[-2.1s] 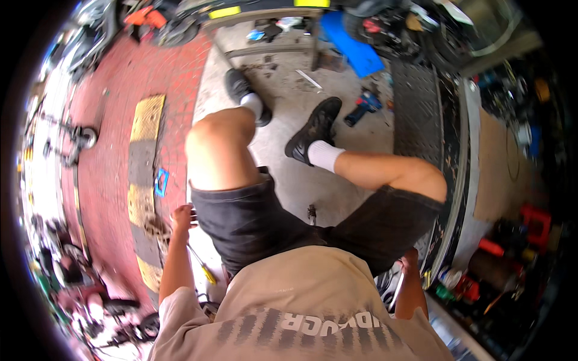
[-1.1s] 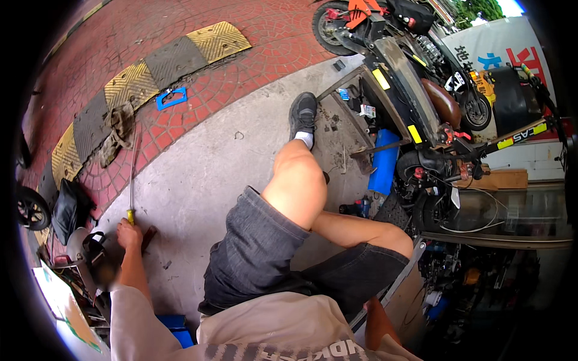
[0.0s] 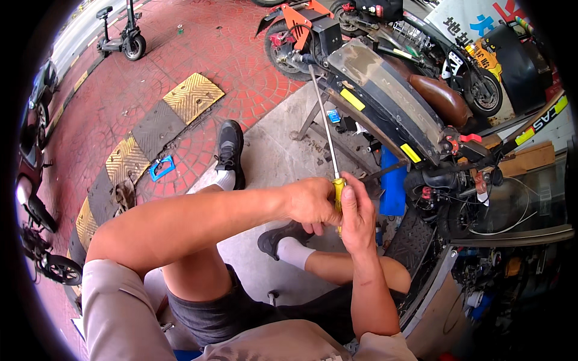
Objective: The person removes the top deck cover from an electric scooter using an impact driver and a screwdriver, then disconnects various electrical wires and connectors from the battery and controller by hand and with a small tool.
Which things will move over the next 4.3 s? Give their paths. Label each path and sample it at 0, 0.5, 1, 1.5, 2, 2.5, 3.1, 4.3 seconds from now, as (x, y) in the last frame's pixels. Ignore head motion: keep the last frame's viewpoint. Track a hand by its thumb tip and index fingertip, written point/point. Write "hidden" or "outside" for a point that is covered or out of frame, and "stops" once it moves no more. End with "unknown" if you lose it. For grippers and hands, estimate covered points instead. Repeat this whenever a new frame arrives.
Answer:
long yellow-handled screwdriver: (333, 162) (322, 131) (312, 133) (310, 133) (284, 120) (252, 92) (252, 86) (313, 48)
left hand: (347, 218)/(333, 220) (320, 76)/(323, 83) (325, 85)/(329, 93) (326, 86)/(331, 94) (324, 78)/(326, 87) (223, 110)/(220, 113) (204, 127)/(212, 140) (294, 93)/(291, 95)
right hand: (345, 187)/(345, 175) (309, 198)/(312, 190) (302, 194)/(303, 192) (303, 191)/(303, 192) (272, 177)/(270, 180) (210, 132)/(214, 132) (385, 43)/(388, 56) (369, 48)/(374, 65)

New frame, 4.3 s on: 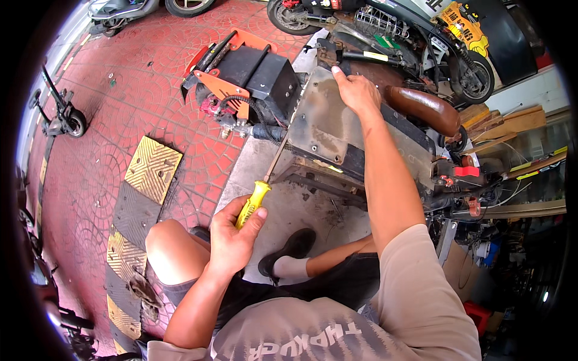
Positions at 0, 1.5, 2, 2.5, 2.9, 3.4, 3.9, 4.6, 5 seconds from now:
long yellow-handled screwdriver: (270, 171) (225, 155) (199, 176) (40, 240) (53, 212) (65, 172) (91, 135) (104, 165) (104, 157)
scooter deck cover: (357, 128) (380, 153) (416, 145) (241, 191) (195, 195) (222, 167) (236, 171) stops
left hand: (265, 211)/(261, 201) (246, 210)/(241, 214) (223, 204)/(219, 204) (58, 235)/(66, 234) (67, 211)/(73, 216) (79, 181)/(84, 186) (99, 152)/(107, 158) (98, 156)/(116, 155) (97, 151)/(122, 145)
right hand: (336, 70)/(345, 86) (389, 180)/(370, 182) (371, 155)/(368, 137) (248, 225)/(252, 222) (222, 222)/(224, 216) (226, 156)/(232, 149) (233, 208)/(235, 202) (270, 213)/(266, 216) (433, 161)/(417, 171)

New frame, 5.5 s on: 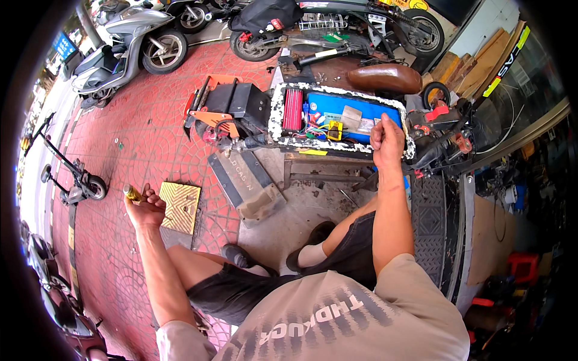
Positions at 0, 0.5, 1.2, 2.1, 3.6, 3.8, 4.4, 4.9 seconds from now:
long yellow-handled screwdriver: (135, 195) (298, 153) (393, 276) hidden hidden hidden hidden hidden
yellow terminal block: (335, 130) (335, 130) (335, 130) (335, 130) (335, 130) (310, 106) (321, 112) (321, 112)
left hand: (126, 191)/(147, 183) (324, 207)/(311, 196) (298, 190)/(294, 184) (374, 192)/(372, 184) (255, 98)/(254, 92) (259, 96)/(255, 91) (257, 97)/(252, 96) (256, 99)/(251, 99)
right hand: (386, 115)/(380, 129) (351, 192)/(338, 143) (388, 273)/(388, 271) (422, 237)/(418, 238) (349, 100)/(343, 105) (317, 85)/(312, 93) (348, 112)/(349, 108) (347, 137)/(351, 138)

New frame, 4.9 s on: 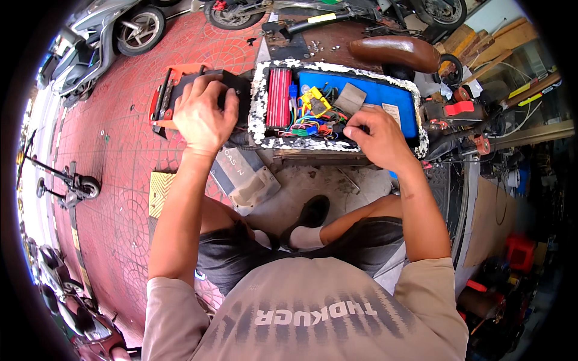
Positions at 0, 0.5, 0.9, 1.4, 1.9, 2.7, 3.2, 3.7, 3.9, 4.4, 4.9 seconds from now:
bundle of colored wires and connectors: (318, 125) (300, 116) (319, 118) (321, 112) (315, 108) (338, 98) (352, 108) (330, 112) (320, 115) (324, 111) (319, 114)
left hand: (229, 90)/(223, 91) (250, 94)/(239, 90) (302, 96)/(290, 99) (284, 87)/(285, 91) (285, 84)/(288, 85) (254, 137)/(262, 131) (258, 143)/(264, 141) (303, 184)/(306, 174) (332, 185)/(339, 174) (299, 146)/(309, 126) (298, 154)/(302, 144)
right hand: (349, 132)/(354, 131) (285, 82)/(294, 82) (338, 86)/(340, 79) (350, 127)/(358, 107) (341, 126)/(347, 122) (366, 98)/(366, 102) (376, 110)/(373, 101) (355, 112)/(354, 115) (349, 118)/(348, 120) (343, 120)/(339, 123) (341, 122)/(339, 115)

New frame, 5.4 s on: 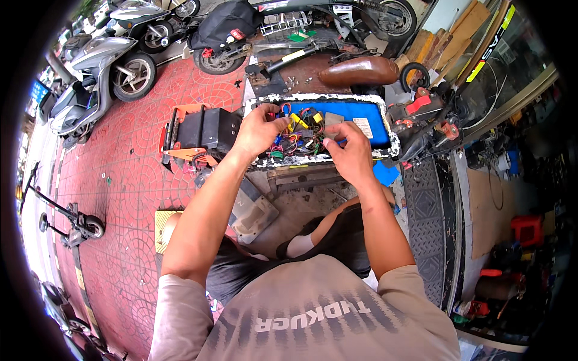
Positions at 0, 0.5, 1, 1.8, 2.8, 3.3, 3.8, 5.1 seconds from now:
red-handled pliers: hidden hidden (384, 346) (384, 346) (384, 346) (381, 348) (378, 350) (453, 327)
left hand: (287, 120)/(276, 114) (264, 135)/(262, 119) (247, 105)/(252, 105) (292, 99)/(301, 106) (154, 109)/(147, 99) (102, 205)/(100, 213) (152, 170)/(147, 172) (302, 112)/(300, 104)
right hand: (328, 141)/(330, 131) (310, 168)/(311, 155) (386, 223)/(401, 212) (296, 337)/(290, 337) (367, 333)/(368, 336) (384, 331)/(383, 334) (375, 339)/(368, 341) (441, 348)/(445, 334)

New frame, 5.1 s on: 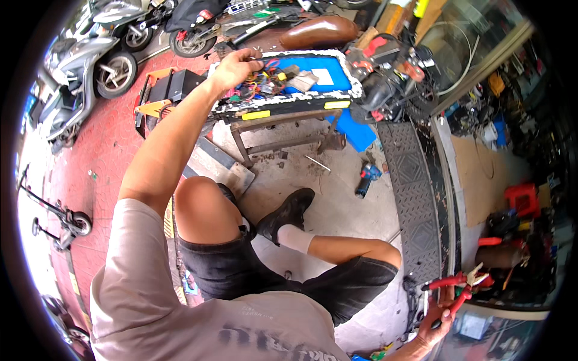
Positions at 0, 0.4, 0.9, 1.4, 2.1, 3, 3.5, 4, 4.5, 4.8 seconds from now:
red-handled pliers: (458, 289) (376, 133) (211, 76) (214, 72) (244, 81) (284, 92) (422, 210) hidden hidden hidden
yellow terminal block: hidden (262, 73) (256, 78) (253, 80) (259, 81) (266, 85) (258, 78) (249, 78) (255, 80) (258, 78)
bundle of colored wires and connectors: (257, 84) (269, 83) (263, 72) stops
left hand: (262, 63)/(262, 59) (259, 87)/(265, 72) (255, 97)/(260, 76) (252, 92)/(249, 81) (258, 95)/(254, 77) (268, 93)/(255, 81) (266, 78)/(257, 79) (247, 60)/(251, 74) (248, 71)/(254, 74) (265, 87)/(254, 73)
right hand: (448, 314)/(450, 298) (382, 170)/(373, 189) (258, 104)/(238, 118) (261, 105)/(240, 116) (270, 124)/(262, 139) (309, 129)/(324, 124) (416, 225)/(415, 228) (347, 261)/(339, 259) (369, 249)/(365, 247) (419, 172)/(421, 170)

